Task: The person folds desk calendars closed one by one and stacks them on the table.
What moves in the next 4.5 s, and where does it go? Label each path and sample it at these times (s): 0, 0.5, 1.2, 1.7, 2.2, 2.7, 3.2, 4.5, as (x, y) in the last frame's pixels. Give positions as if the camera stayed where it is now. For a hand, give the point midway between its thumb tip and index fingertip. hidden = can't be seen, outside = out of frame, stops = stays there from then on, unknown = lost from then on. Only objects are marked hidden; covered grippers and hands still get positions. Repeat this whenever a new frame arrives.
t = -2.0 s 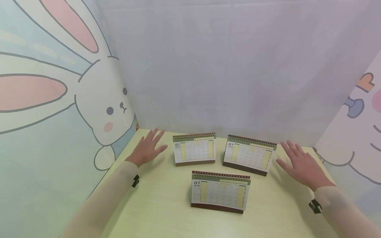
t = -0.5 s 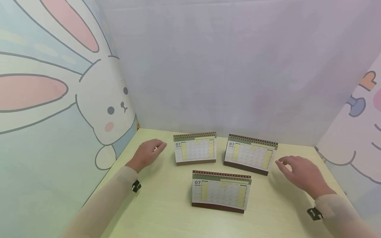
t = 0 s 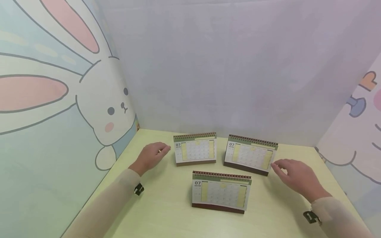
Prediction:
left hand: (168, 150) (173, 154) (178, 155) (181, 159) (185, 162) (188, 164) (191, 167) (197, 171)
right hand: (275, 170) (270, 172) (267, 172) (263, 171) (258, 173) (254, 174) (250, 176) (249, 179)

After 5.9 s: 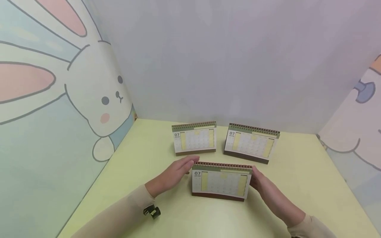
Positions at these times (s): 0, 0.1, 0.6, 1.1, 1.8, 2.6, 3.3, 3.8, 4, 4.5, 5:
right hand: (249, 167) (249, 167) (249, 167) (249, 165) (250, 162) (252, 158) stops

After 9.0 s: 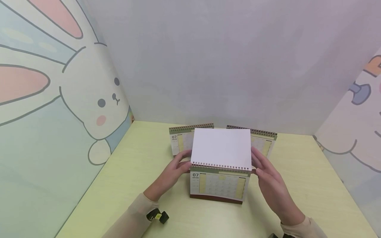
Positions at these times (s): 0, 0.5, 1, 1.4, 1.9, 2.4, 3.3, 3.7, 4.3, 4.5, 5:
right hand: (257, 160) (258, 160) (259, 160) (259, 160) (261, 161) (261, 161) (260, 162) (259, 163) (264, 166) stops

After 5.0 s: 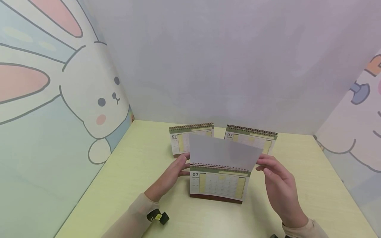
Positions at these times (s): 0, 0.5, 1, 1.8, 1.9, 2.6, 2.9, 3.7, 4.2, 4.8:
left hand: (189, 156) (190, 155) (190, 156) (191, 157) (192, 158) (199, 168) (199, 171) (198, 171) (199, 170) (199, 168)
right hand: (265, 168) (266, 171) (264, 173) (263, 173) (263, 173) (252, 164) (244, 167) (238, 173) stops

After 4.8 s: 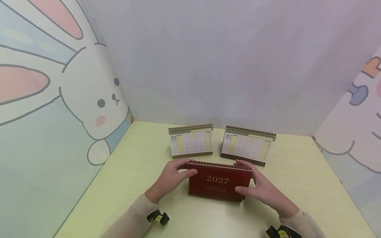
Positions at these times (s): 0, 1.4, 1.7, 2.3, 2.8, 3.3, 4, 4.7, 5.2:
red desk calendar: (219, 181) (220, 161) (217, 163) (217, 164) (217, 165) (218, 166) (217, 173) (217, 177) (217, 181)
left hand: (198, 168) (194, 150) (191, 147) (191, 147) (190, 144) (191, 145) (193, 153) (194, 159) (196, 162)
right hand: (237, 175) (239, 175) (240, 176) (240, 178) (244, 184) (241, 182) (236, 186) (236, 191) (237, 197)

